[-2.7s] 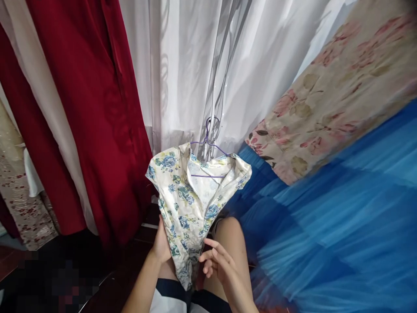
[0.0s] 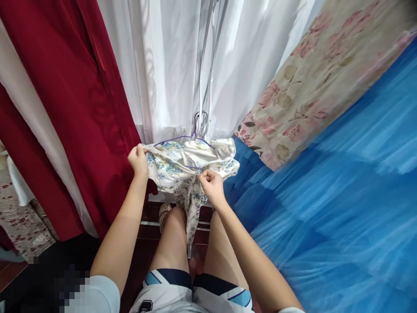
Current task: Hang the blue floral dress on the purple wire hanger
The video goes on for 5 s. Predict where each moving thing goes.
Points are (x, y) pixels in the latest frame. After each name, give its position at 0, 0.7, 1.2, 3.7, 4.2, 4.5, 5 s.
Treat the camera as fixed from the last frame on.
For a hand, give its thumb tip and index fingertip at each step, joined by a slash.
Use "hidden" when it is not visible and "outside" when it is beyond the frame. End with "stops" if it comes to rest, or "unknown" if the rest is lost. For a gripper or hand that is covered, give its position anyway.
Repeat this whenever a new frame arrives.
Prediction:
white dress with blue floral print: (191, 174) (195, 236) (224, 218) (153, 238) (194, 197) (194, 200) (190, 195)
purple wire hanger: (194, 141) (194, 141) (194, 141) (190, 191) (201, 143) (204, 149) (204, 149)
left hand: (142, 145)/(146, 150) (212, 201)/(214, 197) (201, 215)/(200, 216) unknown
right hand: (198, 177)/(202, 182) (200, 210)/(196, 209) (247, 174)/(250, 179) (210, 226)/(213, 189) (225, 173)/(229, 147) (237, 179)/(234, 163) (196, 214)/(195, 224)

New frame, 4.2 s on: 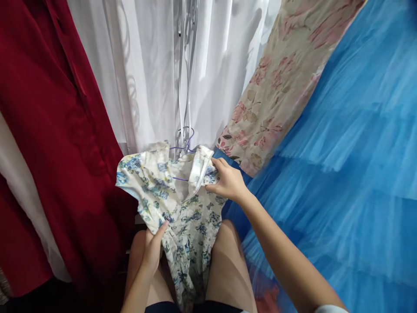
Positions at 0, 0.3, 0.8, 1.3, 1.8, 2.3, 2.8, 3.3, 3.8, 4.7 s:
white dress with blue floral print: (182, 213) (183, 216) (179, 211) (192, 204) (182, 208) (191, 209) (190, 210) (186, 204) (208, 213) (221, 251)
left hand: (165, 222)/(159, 212) (164, 245)/(161, 235) (169, 261)/(166, 248) (185, 249)/(176, 234) (187, 260)/(199, 244) (185, 163)/(187, 166) (187, 168)/(188, 172) (138, 180)/(139, 184) (196, 195)/(197, 197) unknown
right hand: (210, 185)/(210, 160) (221, 190)/(216, 174) (186, 232)/(186, 243) (186, 244)/(188, 255) (199, 162)/(198, 167) (194, 177)/(197, 182) (188, 169)/(188, 177) (199, 198)/(199, 204) (216, 231)/(219, 237) (237, 206)/(237, 200)

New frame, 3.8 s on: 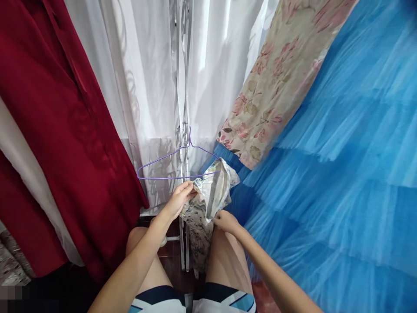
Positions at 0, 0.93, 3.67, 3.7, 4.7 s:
white dress with blue floral print: (207, 202) (216, 234) (187, 218) (173, 228) (176, 209)
right hand: (214, 219)/(217, 224) (231, 194)/(232, 188) (227, 254)/(208, 229) (229, 263)/(205, 234) (190, 221)/(190, 228)

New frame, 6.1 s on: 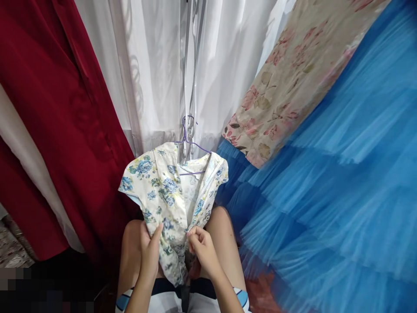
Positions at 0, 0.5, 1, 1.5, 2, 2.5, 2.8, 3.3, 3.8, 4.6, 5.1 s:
white dress with blue floral print: (173, 205) (179, 198) (177, 197) (185, 192) (181, 187) (194, 216) (195, 251) (194, 269) (211, 217) (182, 194) (180, 187)
purple wire hanger: (188, 153) (188, 153) (188, 153) (188, 153) (188, 153) (188, 153) (188, 153) (188, 153) (188, 153) (180, 146) (180, 147)
left hand: (161, 224)/(153, 215) (187, 239)/(187, 247) (183, 234)/(178, 240) (176, 175)/(175, 164) (139, 145)/(142, 146) (180, 209)/(182, 209) (194, 220)/(197, 219) (194, 242)/(201, 237) (188, 218)/(187, 220) (135, 163)/(141, 161) (152, 149)/(149, 146)
right hand: (188, 233)/(191, 242) (183, 237)/(187, 248) (184, 158)/(184, 165) (187, 160)/(190, 167) (185, 183)/(188, 189) (198, 211)/(202, 221) (200, 230)/(197, 233) (201, 261)/(197, 261) (234, 166)/(233, 169) (207, 155)/(209, 155) (212, 157)/(211, 161)

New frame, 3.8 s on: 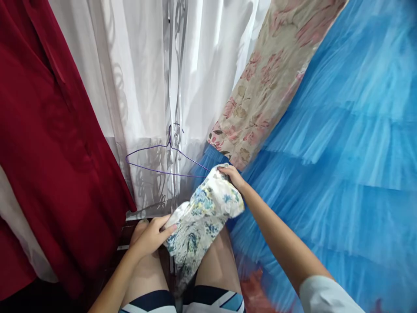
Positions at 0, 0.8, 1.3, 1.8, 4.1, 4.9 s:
white dress with blue floral print: (201, 222) (171, 202) (168, 195) (170, 189) (174, 206) (179, 196)
purple wire hanger: (168, 160) (166, 155) (167, 155) (159, 144) (185, 158) (185, 158)
left hand: (177, 225)/(177, 228) (120, 173)/(126, 171) (138, 157)/(135, 154) (144, 150)/(149, 151) (163, 248)/(159, 235) (182, 253)/(190, 241)
right hand: (219, 170)/(218, 173) (194, 162)/(196, 162) (198, 163)/(197, 167) (208, 145)/(204, 154) (179, 219)/(181, 234) (188, 174)/(186, 179)

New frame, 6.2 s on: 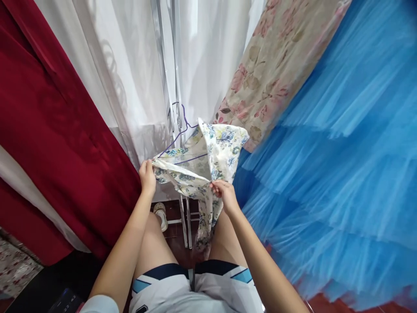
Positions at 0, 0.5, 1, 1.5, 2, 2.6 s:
white dress with blue floral print: (205, 170) (188, 185) (201, 166) (199, 206) (210, 233) (180, 196)
left hand: (153, 161)/(154, 165) (151, 171)/(150, 171) (207, 185)/(210, 182) (199, 189)/(205, 187) (197, 229)/(194, 227) (135, 164)/(141, 166)
right hand: (213, 181)/(211, 188) (193, 194)/(191, 201) (202, 178)/(200, 174) (200, 188)/(196, 195) (229, 219)/(231, 220) (212, 171)/(202, 156)

